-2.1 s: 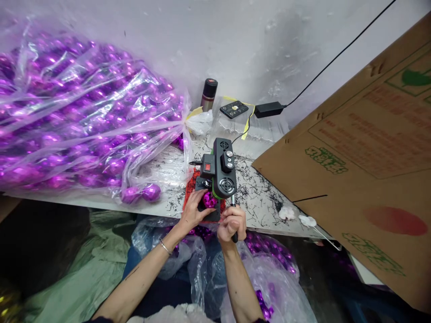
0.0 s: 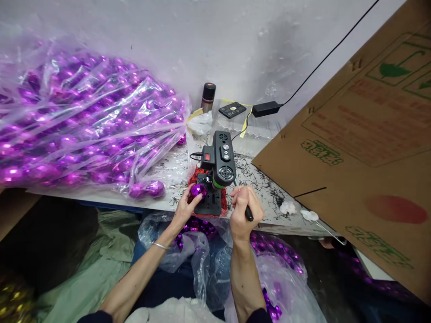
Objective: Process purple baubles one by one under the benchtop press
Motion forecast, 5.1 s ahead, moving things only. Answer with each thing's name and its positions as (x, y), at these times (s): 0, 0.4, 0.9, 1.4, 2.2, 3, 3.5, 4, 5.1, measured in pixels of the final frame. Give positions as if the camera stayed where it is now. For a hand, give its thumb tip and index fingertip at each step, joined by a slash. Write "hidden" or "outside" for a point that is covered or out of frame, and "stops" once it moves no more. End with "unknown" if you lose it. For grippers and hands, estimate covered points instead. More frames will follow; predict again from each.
black press lever handle: (248, 212) (247, 215) (242, 218) (234, 221) (227, 221) (240, 220) stops
shiny purple bauble: (198, 191) (209, 193) (211, 194) (211, 195) (211, 195) hidden hidden hidden hidden
shiny purple bauble: hidden hidden hidden hidden hidden hidden (177, 169) (195, 194) (210, 193)
left hand: (201, 194)/(197, 184) (212, 199)/(206, 185) (214, 201)/(208, 186) (214, 201)/(209, 187) (215, 200)/(210, 186) (166, 156)/(167, 145) (177, 167)/(176, 158) (197, 192)/(197, 191) (213, 199)/(208, 185)
right hand: (242, 190)/(231, 206) (239, 193)/(229, 208) (236, 199)/(225, 209) (233, 208)/(221, 213) (230, 210)/(220, 213) (237, 201)/(225, 213) stops

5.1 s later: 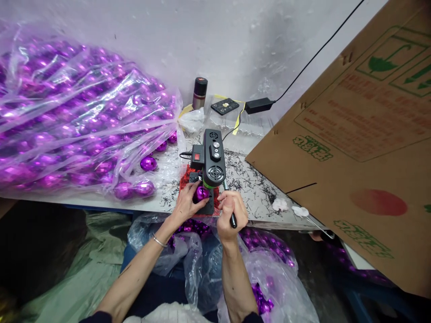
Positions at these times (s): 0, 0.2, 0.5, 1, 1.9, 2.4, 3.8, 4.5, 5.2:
shiny purple bauble: (148, 163) (148, 163) (148, 163) (148, 163) (148, 163) (146, 164) (168, 160) (193, 188) (203, 193)
left hand: (206, 198)/(201, 184) (206, 199)/(201, 186) (207, 199)/(202, 185) (207, 198)/(202, 186) (206, 207)/(203, 191) (157, 167)/(157, 158) (173, 161)/(172, 151) (196, 191)/(190, 181) (207, 201)/(201, 186)
right hand: (229, 198)/(217, 210) (229, 199)/(217, 209) (227, 204)/(215, 212) (225, 209)/(213, 214) (232, 195)/(221, 209) (227, 202)/(216, 213) (229, 198)/(218, 210) (230, 193)/(220, 207) (228, 198)/(218, 210)

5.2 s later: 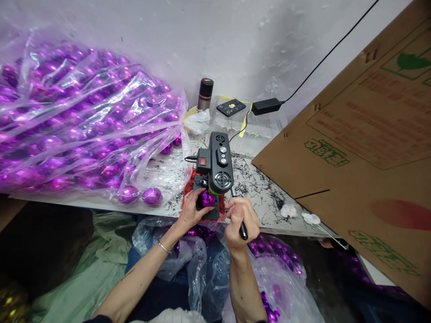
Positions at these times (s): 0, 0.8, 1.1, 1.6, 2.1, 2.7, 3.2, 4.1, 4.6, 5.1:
black press lever handle: (242, 229) (231, 230) (231, 230) (243, 227) (236, 230) (242, 227) stops
large clear bag of purple baubles: (83, 124) (83, 124) (83, 124) (83, 124) (52, 124) (49, 121) (32, 115) (55, 128) stops
shiny purple bauble: (208, 198) (208, 198) (207, 199) (207, 212) (210, 260) hidden hidden hidden hidden hidden
shiny purple bauble: hidden hidden hidden hidden hidden hidden (170, 162) (181, 163) (173, 193) (201, 195)
left hand: (212, 205)/(205, 190) (212, 204)/(207, 190) (212, 204)/(207, 190) (211, 224)/(208, 206) (156, 180)/(160, 180) (133, 158)/(136, 158) (136, 149)/(137, 136) (186, 170)/(184, 158) (170, 182)/(180, 188) (206, 201)/(197, 186)
right hand: (236, 206)/(224, 218) (231, 217)/(218, 221) (232, 217)/(218, 221) (239, 207)/(226, 218) (234, 211)/(222, 222) (235, 205)/(225, 217) stops

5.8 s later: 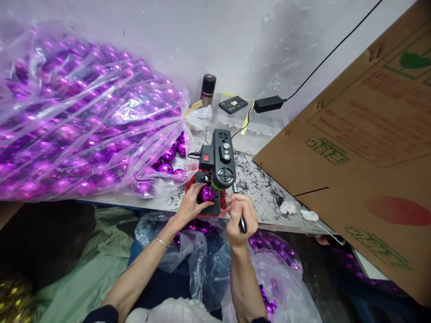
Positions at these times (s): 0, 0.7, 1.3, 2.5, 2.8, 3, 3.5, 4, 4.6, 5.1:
black press lever handle: (242, 223) (234, 226) (232, 225) (236, 223) (236, 223) (238, 223) (249, 216) (248, 220) (244, 223) (233, 225)
shiny purple bauble: (180, 175) (180, 175) (180, 175) (182, 178) (172, 172) (183, 184) (198, 192) (202, 193) (208, 195) (209, 195)
left hand: (211, 202)/(207, 185) (214, 202)/(209, 186) (215, 202)/(209, 186) (184, 184)/(183, 179) (180, 175)/(171, 161) (184, 185)/(183, 173) (205, 199)/(199, 181) (204, 200)/(204, 185) (212, 204)/(209, 187) (213, 202)/(211, 188)
right hand: (234, 203)/(224, 213) (231, 210)/(220, 215) (230, 212)/(220, 215) (232, 206)/(222, 214) (232, 206)/(222, 215) (234, 205)/(223, 214) (241, 193)/(230, 208) (239, 197)/(227, 210) (237, 200)/(226, 212) (231, 210)/(220, 214)

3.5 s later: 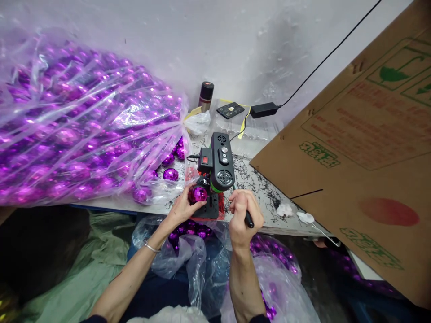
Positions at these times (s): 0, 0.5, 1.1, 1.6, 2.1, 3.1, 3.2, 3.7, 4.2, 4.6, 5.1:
black press lever handle: (248, 218) (247, 222) (244, 224) (233, 228) (232, 227) (237, 225) (237, 227) (247, 221) (246, 222) (241, 226) (232, 228)
shiny purple bauble: (197, 195) (201, 196) (207, 198) (208, 198) (209, 198) hidden hidden hidden hidden hidden hidden
shiny purple bauble: (170, 175) (170, 175) (170, 175) (170, 175) (170, 175) (171, 174) (174, 175) (180, 181) (205, 193) (208, 197) (208, 197)
left hand: (204, 202)/(198, 184) (203, 203)/(203, 188) (211, 207)/(208, 190) (212, 205)/(209, 191) (214, 205)/(210, 190) (173, 174)/(172, 167) (177, 176)/(173, 169) (173, 177)/(177, 171) (208, 200)/(204, 187) (211, 204)/(205, 189) (211, 204)/(206, 190)
right hand: (240, 195)/(229, 211) (238, 200)/(227, 212) (236, 203)/(226, 214) (230, 212)/(219, 217) (230, 214)/(219, 218) (234, 207)/(223, 218) (233, 207)/(222, 218) (240, 197)/(228, 212) (239, 200)/(227, 213) (234, 206)/(224, 215) (231, 213)/(219, 217)

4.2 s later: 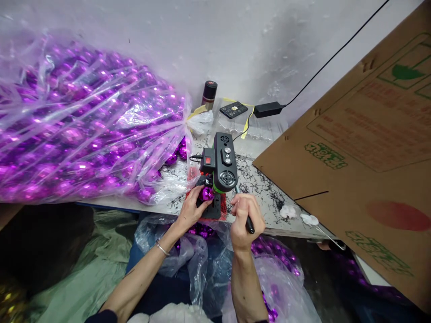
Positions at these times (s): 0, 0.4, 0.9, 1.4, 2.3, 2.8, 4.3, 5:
black press lever handle: (249, 223) (244, 227) (234, 229) (235, 228) (239, 226) (245, 224) (234, 229) (230, 226)
shiny purple bauble: (207, 193) (210, 197) (210, 197) (210, 199) (203, 242) hidden hidden hidden
shiny purple bauble: hidden hidden hidden hidden (168, 157) (178, 169) (209, 198) (210, 195)
left hand: (210, 200)/(206, 187) (213, 204)/(207, 189) (213, 204)/(208, 190) (214, 204)/(209, 189) (170, 160)/(170, 152) (177, 166)/(177, 162) (213, 204)/(208, 190) (213, 203)/(209, 189)
right hand: (242, 201)/(229, 214) (237, 207)/(226, 216) (233, 214)/(221, 218) (233, 213)/(222, 219) (235, 206)/(225, 218) (238, 202)/(228, 215) (230, 213)/(220, 218) (230, 213)/(219, 219)

